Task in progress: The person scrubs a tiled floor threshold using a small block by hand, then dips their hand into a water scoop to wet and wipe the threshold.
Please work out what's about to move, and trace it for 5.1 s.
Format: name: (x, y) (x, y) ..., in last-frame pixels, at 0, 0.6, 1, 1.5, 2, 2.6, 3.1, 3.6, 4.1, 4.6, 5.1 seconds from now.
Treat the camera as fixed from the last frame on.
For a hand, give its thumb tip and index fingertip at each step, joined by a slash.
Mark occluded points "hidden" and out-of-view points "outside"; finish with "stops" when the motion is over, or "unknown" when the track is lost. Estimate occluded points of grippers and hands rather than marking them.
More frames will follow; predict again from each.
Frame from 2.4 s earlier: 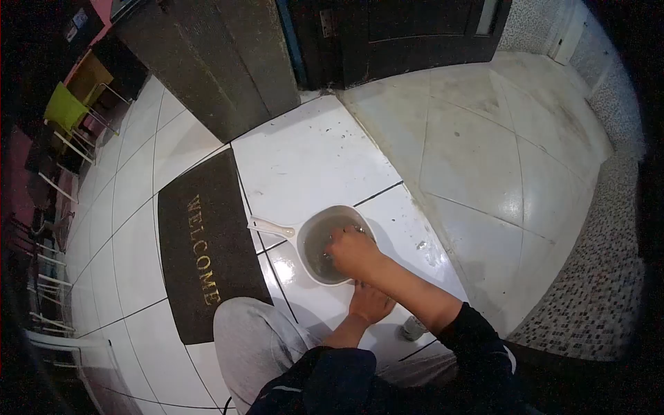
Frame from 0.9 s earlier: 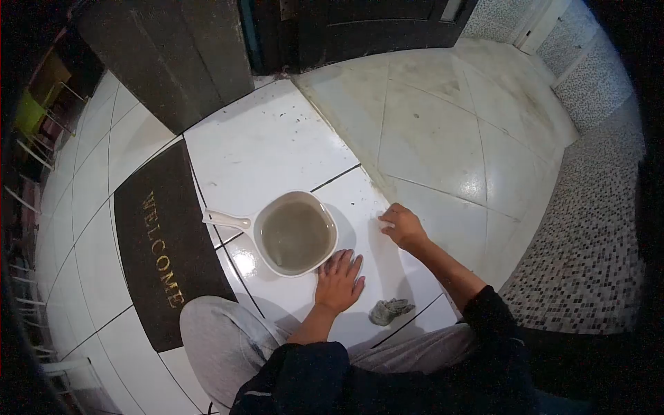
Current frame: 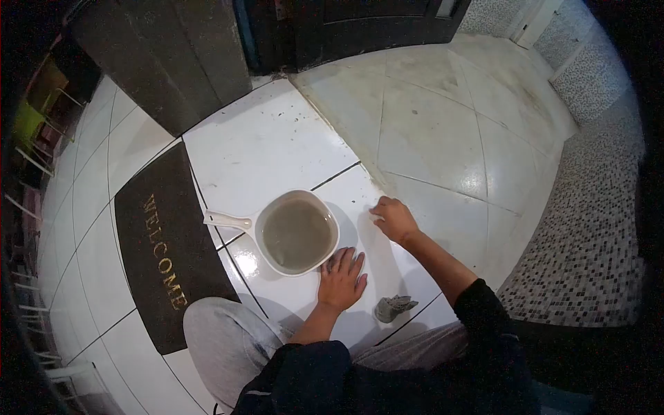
small white scrubbing block: (373, 215) (370, 201) (370, 204) (369, 200) (362, 187) (362, 184) (364, 194) (369, 212) (373, 209) (375, 212) (385, 198)
right hand: (376, 221)/(373, 212) (375, 211)/(371, 201) (376, 213)/(372, 206) (374, 207)/(370, 199) (366, 194)/(363, 188) (366, 189)/(361, 185) (371, 197)/(365, 193) (376, 219)/(370, 209) (380, 215)/(374, 207) (382, 217)/(377, 210) (388, 203)/(385, 196)

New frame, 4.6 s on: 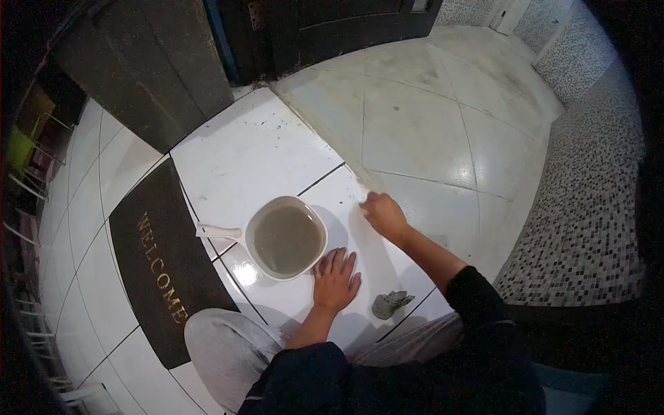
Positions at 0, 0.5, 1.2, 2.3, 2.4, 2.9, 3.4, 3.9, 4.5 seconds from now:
small white scrubbing block: (363, 211) (372, 196) (379, 206) (361, 184) (354, 174) (351, 172) (362, 187) (364, 186) (359, 177)
right hand: (370, 215)/(364, 209) (375, 201)/(371, 195) (385, 211)/(380, 205) (362, 190)/(366, 182) (355, 180)/(359, 173) (351, 177)/(355, 170) (362, 192)/(366, 187) (362, 190)/(366, 182) (358, 182)/(362, 175)

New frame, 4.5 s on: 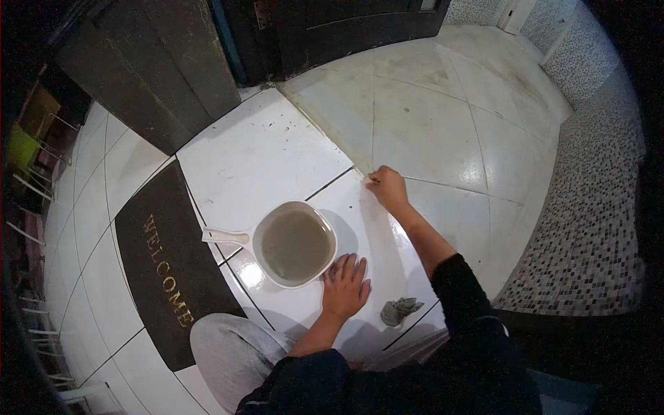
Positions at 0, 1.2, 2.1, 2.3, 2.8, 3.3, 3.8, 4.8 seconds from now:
small white scrubbing block: (369, 181) (361, 169) (367, 186) (355, 170) (357, 170) (390, 246) (537, 345) (546, 414)
right hand: (368, 186)/(372, 178) (362, 176)/(366, 170) (367, 191)/(371, 186) (356, 177)/(359, 171) (355, 178)/(358, 170) (389, 253)/(390, 240) (519, 351)/(547, 338) outside/(557, 410)

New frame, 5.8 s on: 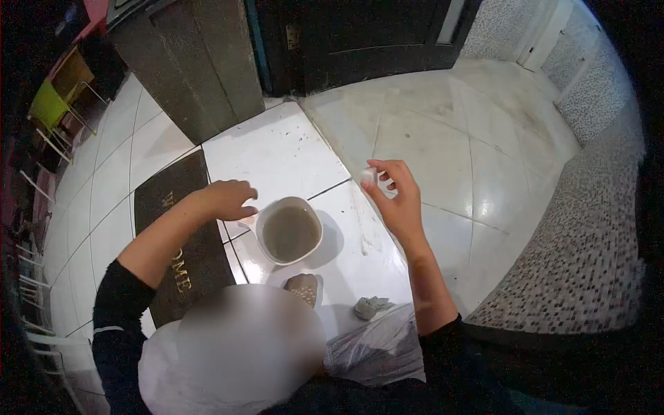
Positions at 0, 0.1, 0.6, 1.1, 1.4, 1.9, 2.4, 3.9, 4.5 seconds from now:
small white scrubbing block: (369, 175) (360, 180) (383, 243) (378, 253) (376, 249) (385, 229) (365, 218) (369, 231) (373, 211)
left hand: (252, 215)/(249, 202) (260, 203)/(258, 192) (294, 215)/(296, 196) (331, 267)/(335, 248) (308, 287)/(316, 275) (318, 279)/(333, 273) (299, 285)/(316, 275) (310, 253)/(329, 235) (312, 252)/(329, 233)
right hand: (366, 184)/(373, 166) (359, 187)/(365, 170) (377, 250)/(383, 235) (371, 259)/(376, 246) (369, 256)/(377, 242) (379, 233)/(385, 222) (364, 223)/(366, 215) (369, 238)/(370, 233) (374, 216)/(375, 211)

